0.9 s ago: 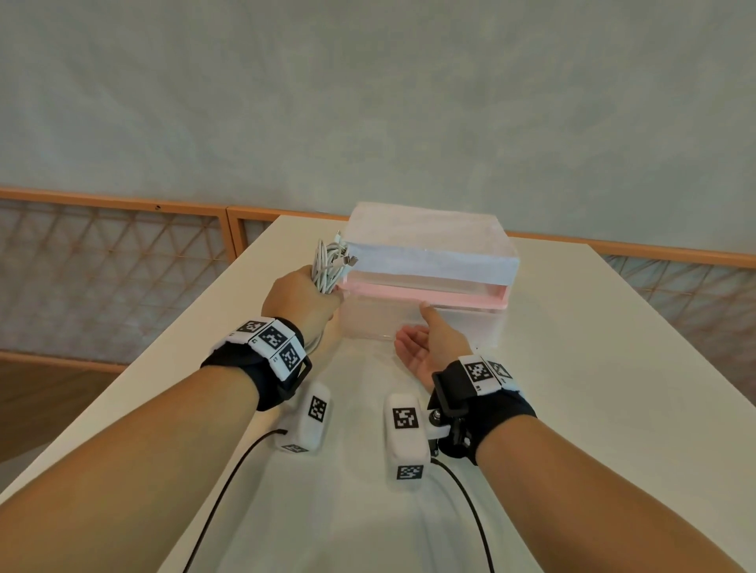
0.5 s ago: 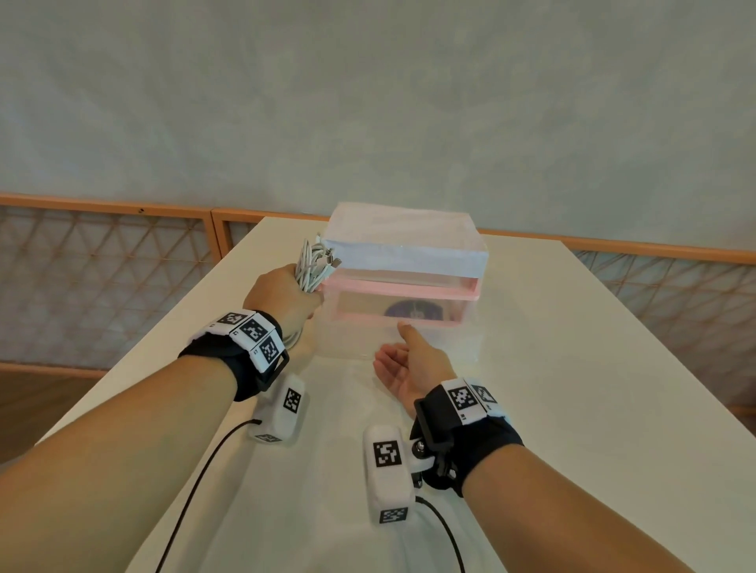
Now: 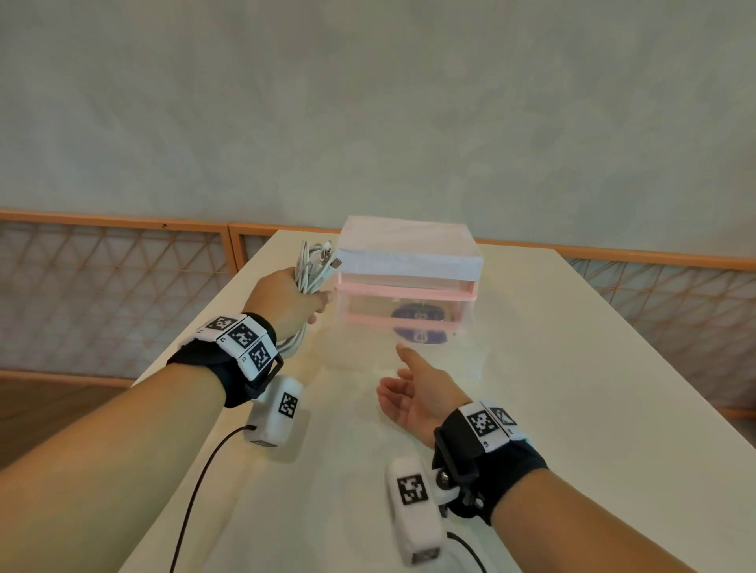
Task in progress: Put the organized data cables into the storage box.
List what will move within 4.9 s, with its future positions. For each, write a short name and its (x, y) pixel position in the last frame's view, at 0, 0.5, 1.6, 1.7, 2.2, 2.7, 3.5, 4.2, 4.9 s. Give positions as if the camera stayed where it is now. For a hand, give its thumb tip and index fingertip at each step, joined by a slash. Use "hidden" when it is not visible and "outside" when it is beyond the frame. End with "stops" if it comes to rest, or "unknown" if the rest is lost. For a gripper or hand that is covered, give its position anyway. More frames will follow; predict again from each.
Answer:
bundle of white data cables: (311, 274) (400, 300) (401, 314) (400, 315) (387, 318) (399, 320) (398, 296) stops
clear plastic drawer: (404, 364) hidden (403, 352) (403, 352) (403, 352) (403, 352) (398, 324) (406, 318) (401, 315)
left hand: (332, 289)/(322, 295) (411, 262)/(440, 312) (383, 293)/(369, 320) (383, 297)/(363, 311) (362, 323)/(364, 326) (389, 318)/(374, 336) (357, 313)/(343, 291) (360, 308)/(326, 270) (360, 303)/(331, 270)
right hand: (394, 344)/(394, 367) (383, 352)/(391, 274) (406, 332)/(407, 333) (408, 330)/(406, 331) (398, 327)/(399, 309) (409, 342)/(404, 315) (420, 310)/(410, 303) (452, 309)/(478, 303) (439, 306)/(422, 298)

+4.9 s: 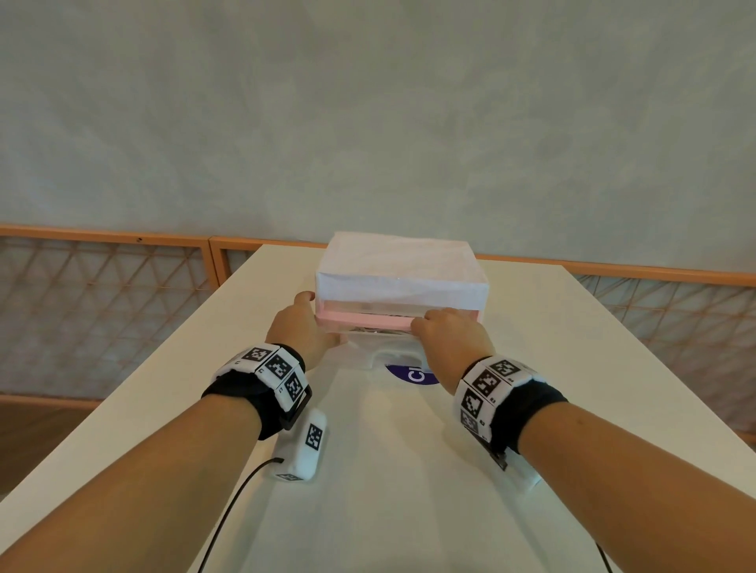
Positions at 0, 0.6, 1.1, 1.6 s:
left hand: (345, 335)/(312, 295) (339, 329)/(319, 303) (334, 340)/(316, 313) (324, 336)/(320, 325)
right hand: (437, 340)/(418, 330) (431, 332)/(420, 325) (442, 346)/(418, 323) (465, 350)/(476, 312)

